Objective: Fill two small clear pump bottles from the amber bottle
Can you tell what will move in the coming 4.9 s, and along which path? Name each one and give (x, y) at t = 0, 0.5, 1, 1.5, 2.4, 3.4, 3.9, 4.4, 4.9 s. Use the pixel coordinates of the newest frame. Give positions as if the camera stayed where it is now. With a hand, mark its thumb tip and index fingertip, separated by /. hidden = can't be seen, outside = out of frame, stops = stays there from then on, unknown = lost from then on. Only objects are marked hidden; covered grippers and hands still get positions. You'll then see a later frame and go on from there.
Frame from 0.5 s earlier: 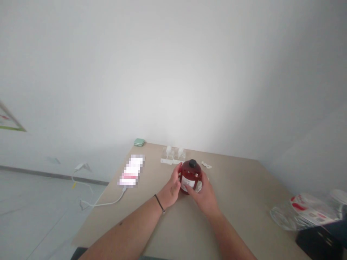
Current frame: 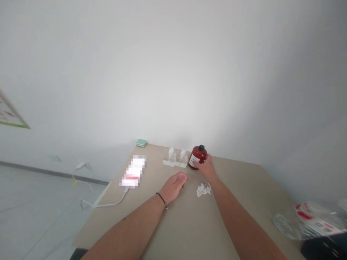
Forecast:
amber bottle with black cap: (195, 167) (195, 158) stops
left hand: (185, 174)/(188, 181) (186, 175)/(188, 182) (186, 174)/(187, 181) (190, 198)/(190, 190) (132, 192)/(130, 176) (135, 193)/(130, 177) stops

